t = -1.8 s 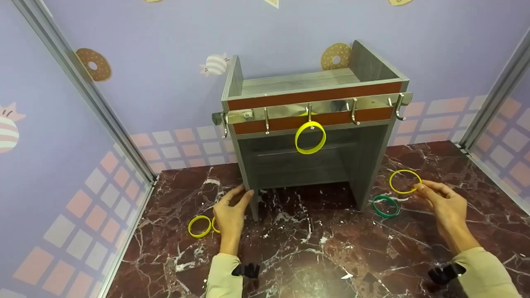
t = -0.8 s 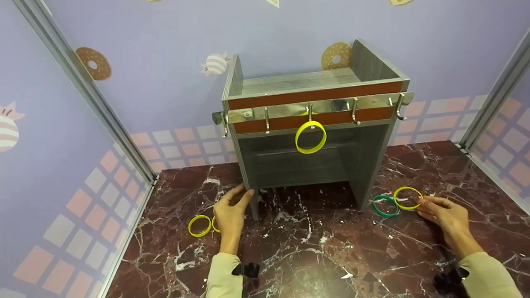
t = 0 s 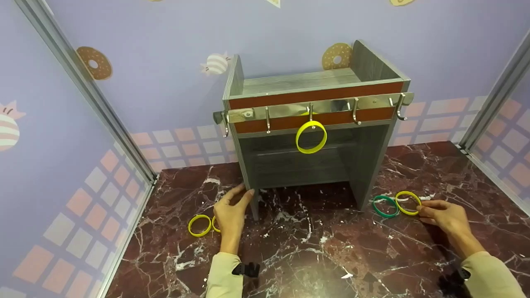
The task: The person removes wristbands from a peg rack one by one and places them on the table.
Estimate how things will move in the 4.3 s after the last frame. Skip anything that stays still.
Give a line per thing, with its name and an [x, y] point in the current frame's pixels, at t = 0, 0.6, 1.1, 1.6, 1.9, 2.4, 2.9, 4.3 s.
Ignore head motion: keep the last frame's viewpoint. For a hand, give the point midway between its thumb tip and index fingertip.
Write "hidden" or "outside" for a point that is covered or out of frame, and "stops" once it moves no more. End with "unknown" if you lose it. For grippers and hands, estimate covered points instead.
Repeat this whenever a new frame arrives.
right hand: [412, 204] [408, 192] [396, 178] [382, 169] [370, 163] [353, 157] [332, 148] [321, 136]

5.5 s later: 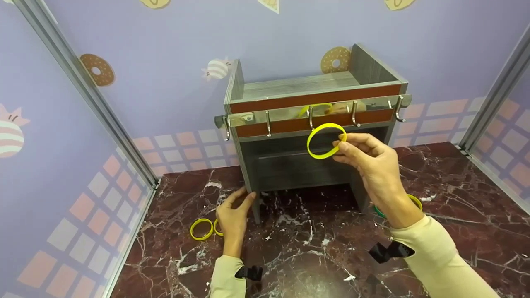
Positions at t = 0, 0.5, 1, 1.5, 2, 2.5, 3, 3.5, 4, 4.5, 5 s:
yellow wristband: [326, 141] [335, 148] [351, 158] [364, 167] [380, 175] [399, 175] [415, 180] [425, 187] [432, 193] [434, 197] [433, 200]
right hand: [337, 139] [347, 146] [361, 157] [373, 166] [389, 174] [410, 175] [423, 179] [433, 185] [440, 189] [441, 193] [439, 196]

